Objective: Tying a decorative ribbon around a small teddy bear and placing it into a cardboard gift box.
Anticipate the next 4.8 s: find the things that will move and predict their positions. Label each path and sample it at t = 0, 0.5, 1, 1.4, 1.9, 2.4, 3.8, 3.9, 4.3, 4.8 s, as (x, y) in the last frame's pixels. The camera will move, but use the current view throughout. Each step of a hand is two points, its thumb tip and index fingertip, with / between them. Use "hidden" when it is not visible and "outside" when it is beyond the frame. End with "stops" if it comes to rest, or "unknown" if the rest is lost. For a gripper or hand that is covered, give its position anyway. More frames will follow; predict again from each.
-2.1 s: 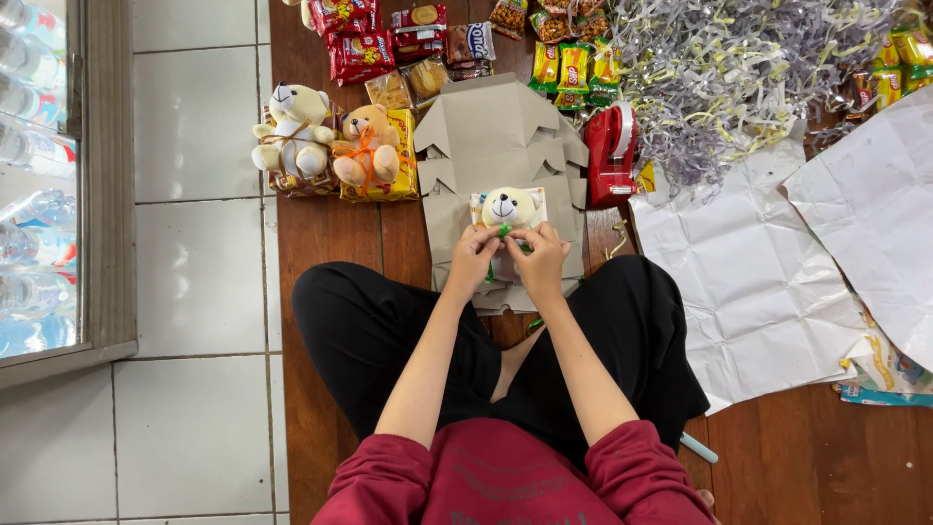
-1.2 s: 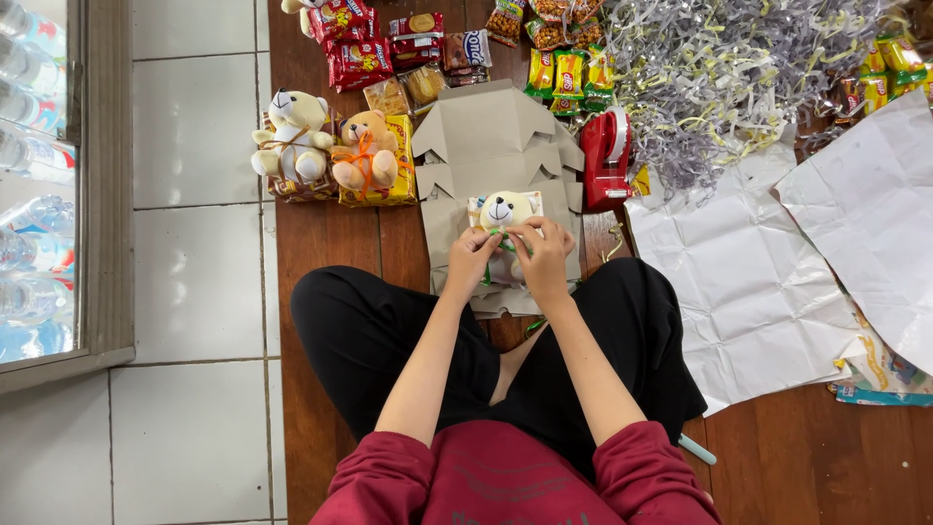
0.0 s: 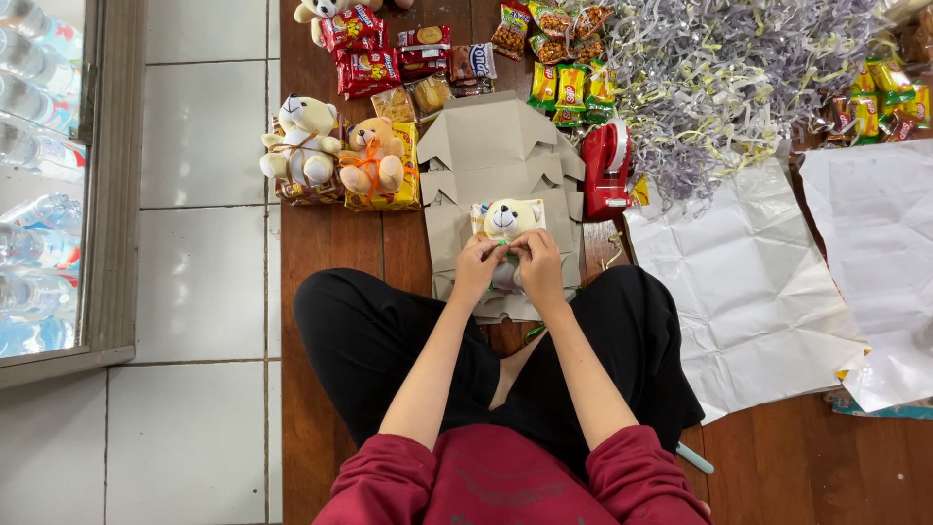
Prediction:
green ribbon: (503, 242) (508, 246) (499, 243) (507, 243) (501, 249) (513, 259) stops
left hand: (509, 245)/(508, 246) (507, 245)/(493, 236) (497, 242)/(494, 237) (506, 244)/(498, 234) (473, 242)/(473, 219) (475, 290)/(501, 281) (513, 263)/(513, 261) (513, 262)/(512, 260) (514, 263)/(513, 263) (506, 267)/(505, 269)
right hand: (511, 243)/(514, 250) (516, 247)/(518, 248) (501, 261)/(499, 251) (509, 259)/(512, 235) (523, 254)/(526, 247) (524, 245)/(523, 245) (515, 247)/(517, 251) (515, 253)/(518, 251) (514, 248)/(519, 249) (511, 244)/(521, 249)

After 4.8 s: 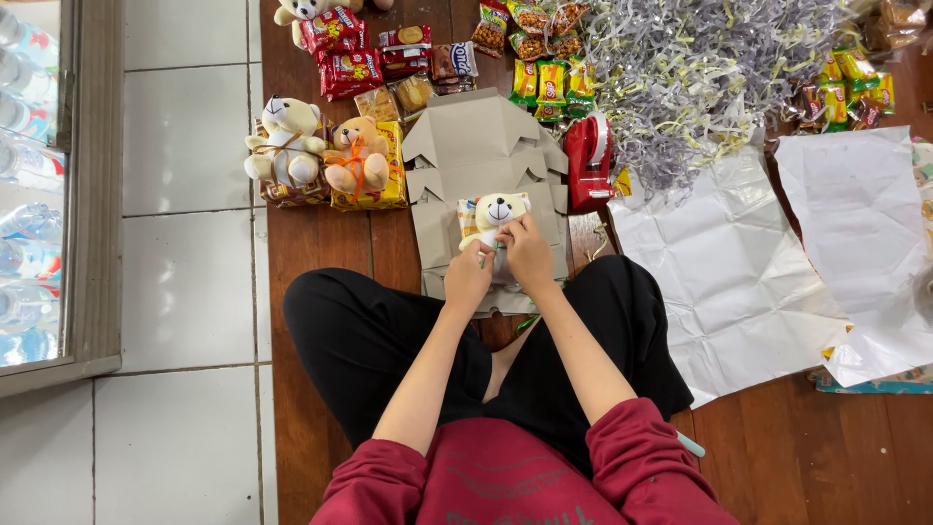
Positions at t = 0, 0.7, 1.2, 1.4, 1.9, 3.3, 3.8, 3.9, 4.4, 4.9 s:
green ribbon: (493, 251) (490, 254) (480, 245) (481, 239) (475, 242) (474, 242) (477, 241) (479, 241) (493, 244) (491, 228)
cream teddy bear on a snack pack: (497, 236) (496, 238) (487, 230) (487, 226) (482, 226) (483, 228) stops
left hand: (490, 256)/(489, 259) (487, 262)/(486, 264) (475, 252)/(477, 257) (476, 247)/(476, 253) (471, 250)/(471, 256) (472, 253)/(471, 258) (477, 258)/(480, 267) (483, 263)/(484, 274) (501, 245)/(497, 241) (490, 219)/(496, 219)

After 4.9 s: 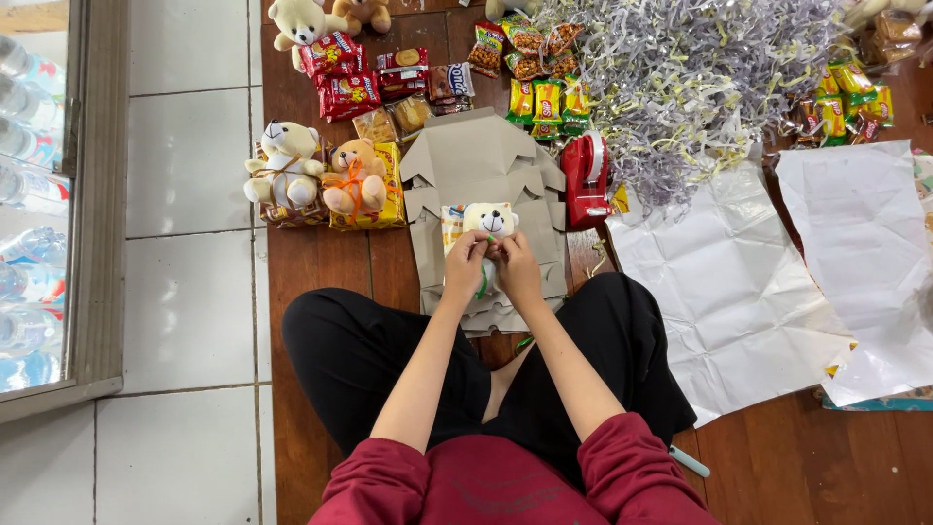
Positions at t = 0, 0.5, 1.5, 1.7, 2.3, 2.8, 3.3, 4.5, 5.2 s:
right hand: (494, 252)/(498, 252) (490, 249)/(496, 251) (495, 245)/(496, 238) (494, 240)/(493, 232) (492, 233)/(489, 226) (491, 245)/(484, 242) (480, 251)/(483, 247) stops

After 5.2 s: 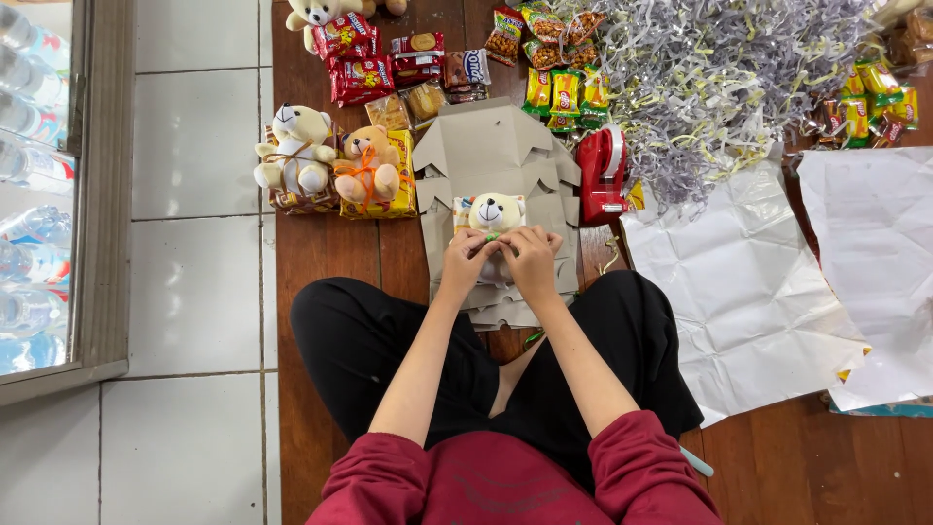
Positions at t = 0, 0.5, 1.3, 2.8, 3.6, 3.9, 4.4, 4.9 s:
left hand: (497, 243)/(494, 236) (494, 235)/(497, 241) (494, 240)/(494, 239) (493, 237)/(497, 241) (495, 237)/(497, 235) (494, 239)/(498, 238) (497, 242)/(497, 256) (498, 241)/(497, 256)

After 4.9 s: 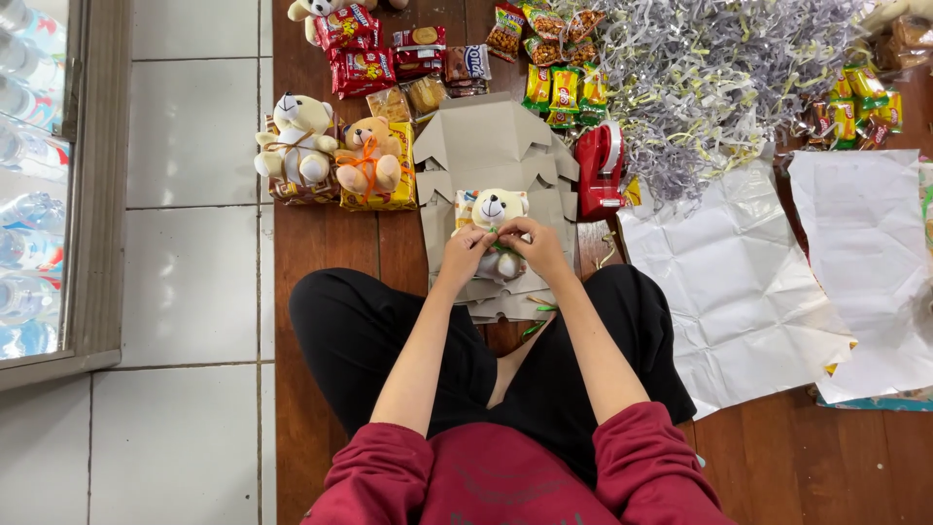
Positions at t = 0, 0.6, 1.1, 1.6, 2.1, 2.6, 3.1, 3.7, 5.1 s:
green ribbon: (496, 241) (496, 239) (493, 236) (483, 227) (486, 229) (488, 228) (491, 234) (491, 234) (500, 237)
left hand: (498, 232)/(497, 247) (497, 234)/(496, 244) (493, 236)/(485, 228) stops
right hand: (494, 237)/(495, 230) (508, 231)/(496, 235) (503, 228)/(502, 232) (493, 239)/(490, 235) (490, 241)/(497, 229) (496, 235)/(496, 230) (499, 237)/(502, 233) (500, 239)/(502, 237) (525, 222)/(530, 217)

